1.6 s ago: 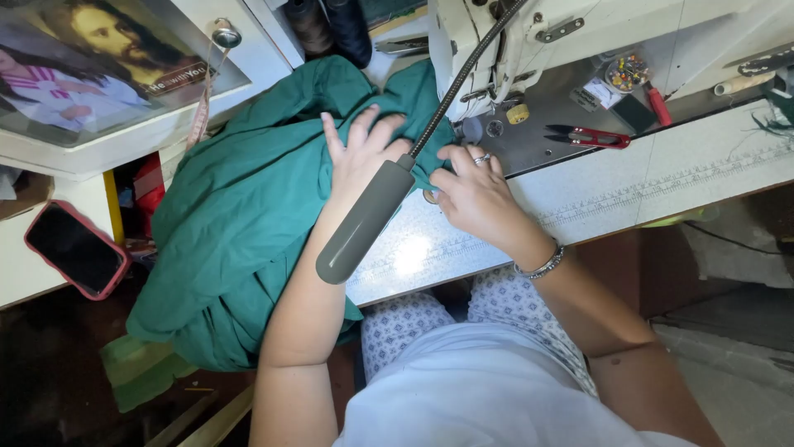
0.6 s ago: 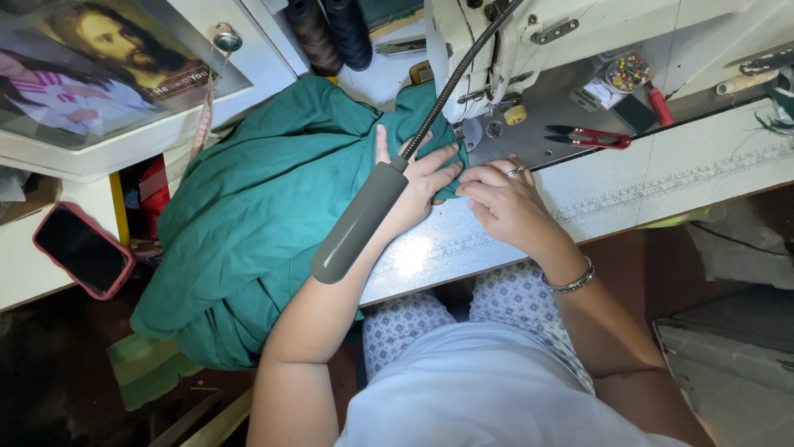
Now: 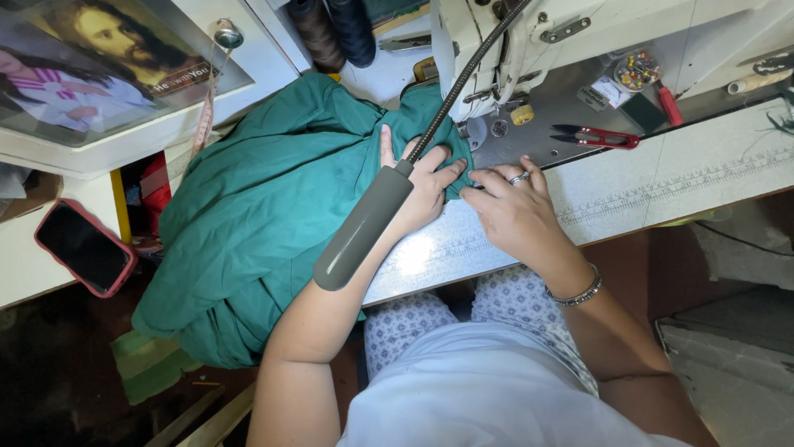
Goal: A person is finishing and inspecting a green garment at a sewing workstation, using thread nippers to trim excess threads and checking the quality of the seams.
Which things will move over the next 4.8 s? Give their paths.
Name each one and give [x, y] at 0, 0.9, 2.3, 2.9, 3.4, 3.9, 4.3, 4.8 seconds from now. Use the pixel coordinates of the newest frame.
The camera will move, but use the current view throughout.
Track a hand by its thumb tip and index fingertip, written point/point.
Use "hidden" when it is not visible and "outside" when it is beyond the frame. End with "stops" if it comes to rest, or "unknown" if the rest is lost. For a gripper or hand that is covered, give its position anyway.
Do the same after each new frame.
green garment: [275, 206] [275, 206] [253, 220] [279, 217] [281, 216] stops
left hand: [440, 178]/[462, 167] [448, 174]/[459, 152] [355, 169]/[380, 112] [474, 213]/[461, 177] [479, 221]/[464, 177] [480, 213]/[468, 163] [482, 213]/[472, 161] [481, 218]/[475, 160]
right hand: [479, 205]/[464, 195] [477, 187]/[466, 177] [472, 197]/[475, 193] [478, 210]/[477, 208] stops

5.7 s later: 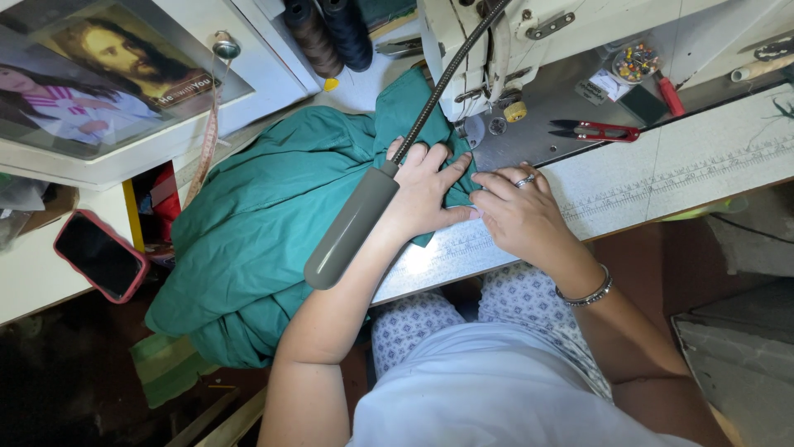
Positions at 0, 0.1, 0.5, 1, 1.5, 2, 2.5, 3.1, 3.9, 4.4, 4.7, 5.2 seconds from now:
left hand: [473, 218]/[470, 157] [472, 217]/[469, 157] [472, 219]/[470, 157] [473, 216]/[468, 157] [469, 213]/[466, 158] [468, 211]/[465, 159] [469, 211]/[462, 162] [468, 210]/[463, 164] [469, 210]/[463, 164] [474, 205]/[464, 153] [469, 193]/[458, 143] [450, 194]/[440, 140]
right hand: [480, 210]/[473, 202] [480, 209]/[473, 202] [480, 210]/[474, 202] [482, 209]/[475, 203] [483, 209]/[474, 201] [482, 209]/[474, 200] [481, 208]/[473, 198] [483, 206]/[472, 196] [480, 206]/[473, 196] [481, 200]/[473, 191] [478, 188]/[469, 174] [472, 186]/[464, 173]

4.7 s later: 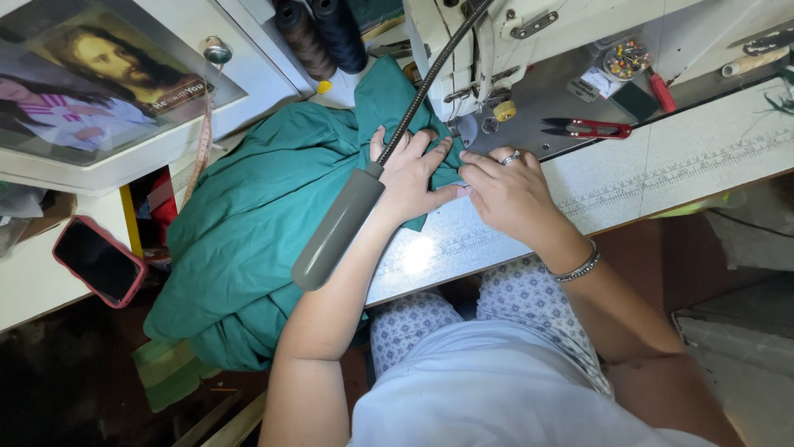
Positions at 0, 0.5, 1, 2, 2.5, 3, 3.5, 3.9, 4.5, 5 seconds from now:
green garment: [277, 215] [272, 218] [258, 219] [275, 232] [277, 231] [278, 229] [255, 233] [246, 250] [272, 245] [277, 238]
left hand: [462, 192]/[450, 143] [443, 193]/[432, 140] [384, 161]/[375, 145] [448, 193]/[451, 168] [456, 190]/[460, 164] [449, 171]/[446, 146] [375, 157]/[379, 149] [375, 153]/[386, 157] [431, 180]/[443, 143] [429, 198]/[447, 166]
right hand: [471, 187]/[462, 173] [465, 185]/[457, 172] [436, 191]/[436, 180] [462, 202]/[459, 200] [469, 197]/[465, 195] [467, 176]/[461, 170] [455, 177]/[448, 168] [432, 182]/[434, 174] [465, 181]/[465, 179] [464, 191]/[466, 195]

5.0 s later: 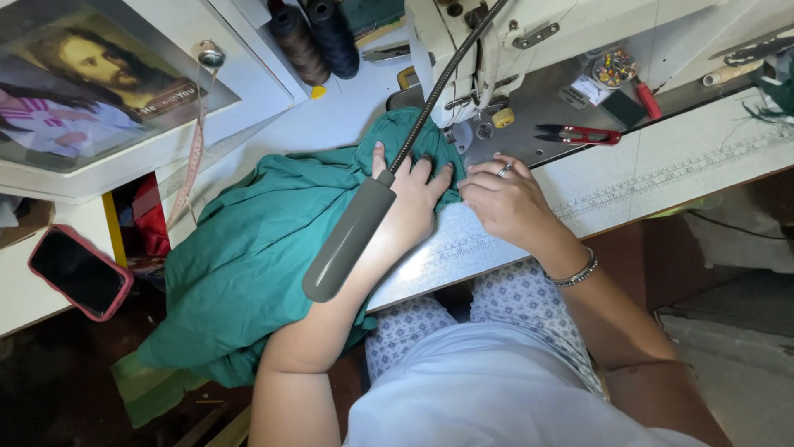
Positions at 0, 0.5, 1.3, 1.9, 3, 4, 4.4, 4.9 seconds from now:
green garment: [275, 246] [272, 244] [270, 244] [267, 245] [251, 257] [275, 247] stops
left hand: [429, 203]/[447, 171] [430, 184]/[439, 161] [424, 164]/[432, 143] [420, 157]/[426, 135] [343, 140]/[349, 126] [442, 201]/[432, 167] [440, 208]/[449, 172] [442, 188]/[448, 165]
right hand: [464, 197]/[466, 200] [463, 186]/[460, 188] [466, 182]/[456, 175] [468, 169]/[454, 162] [442, 162]/[440, 155] [462, 185]/[460, 182] [465, 186]/[463, 181] [465, 177]/[462, 172]

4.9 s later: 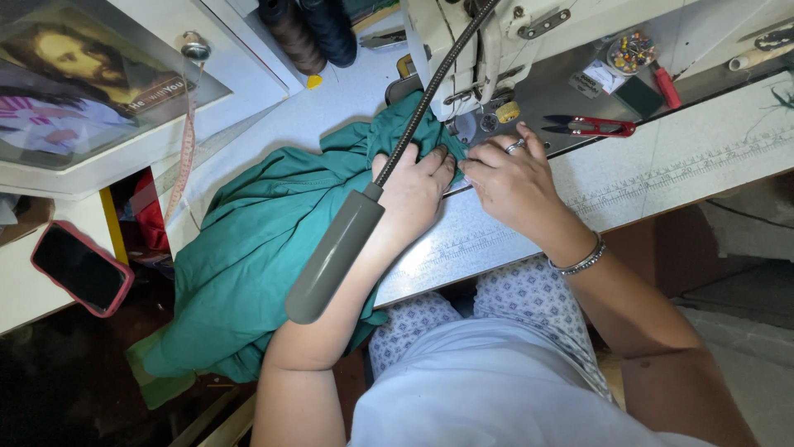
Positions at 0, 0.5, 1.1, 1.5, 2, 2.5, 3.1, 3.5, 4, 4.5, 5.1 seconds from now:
green garment: [273, 243] [272, 244] [271, 244] [271, 245] [270, 247] [269, 247] [264, 245] [264, 242] [264, 241] [265, 244] [263, 276]
left hand: [444, 186]/[451, 161] [447, 188]/[451, 157] [449, 180]/[456, 163] [448, 177]/[456, 164] [447, 178]/[456, 164] [439, 170]/[452, 157] [429, 158]/[445, 139] [426, 149]/[439, 137] [428, 156]/[445, 142] [434, 156]/[451, 148] [438, 166]/[444, 150]
right hand: [468, 174]/[465, 168] [478, 172]/[464, 160] [490, 173]/[471, 154] [494, 168]/[472, 156] [497, 166]/[475, 155] [496, 170]/[476, 156] [786, 63]/outside [785, 54]/outside [766, 63]/[765, 59] [780, 67]/[787, 45] [789, 82]/outside

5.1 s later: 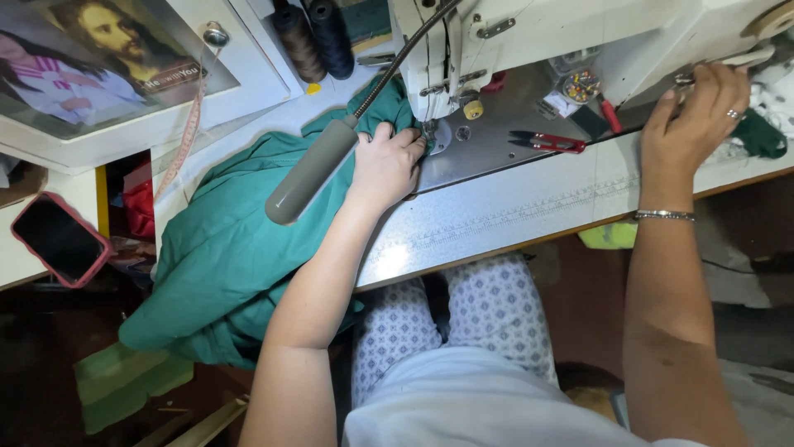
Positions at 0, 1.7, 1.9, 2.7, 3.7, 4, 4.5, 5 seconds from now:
green garment: [246, 238] [245, 228] [241, 232] [226, 248] stops
red thread nippers: [551, 143] [551, 143] [551, 143] [533, 147] hidden hidden [506, 122] [506, 122]
left hand: [415, 157]/[420, 144] [400, 168]/[410, 156] [399, 182]/[399, 164] [368, 158]/[360, 168] [358, 162]/[368, 159] [365, 161]/[369, 151] [357, 138]/[354, 123] [341, 127]/[328, 99]

